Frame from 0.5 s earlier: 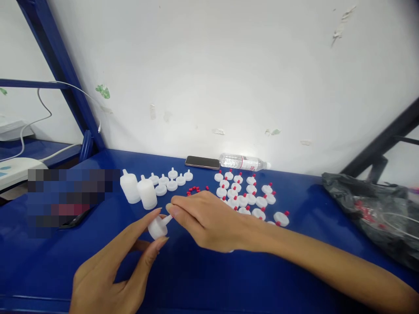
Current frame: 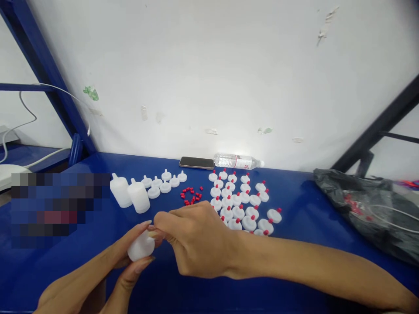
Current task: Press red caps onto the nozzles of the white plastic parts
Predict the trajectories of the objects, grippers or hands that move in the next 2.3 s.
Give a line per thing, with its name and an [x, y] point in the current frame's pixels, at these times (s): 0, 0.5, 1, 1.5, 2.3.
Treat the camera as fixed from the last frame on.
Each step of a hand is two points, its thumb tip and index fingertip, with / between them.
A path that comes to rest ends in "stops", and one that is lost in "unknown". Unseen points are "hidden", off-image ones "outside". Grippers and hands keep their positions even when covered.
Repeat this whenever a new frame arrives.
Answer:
white plastic nozzle part: [141, 247] [151, 229] [208, 186] stops
white plastic nozzle part: [182, 177] [182, 177] [182, 177] [182, 177] [158, 226]
right hand: [167, 237]/[157, 242] [166, 216]/[173, 225] [204, 178]/[218, 187] [179, 170]/[188, 173] [197, 181]/[202, 185]

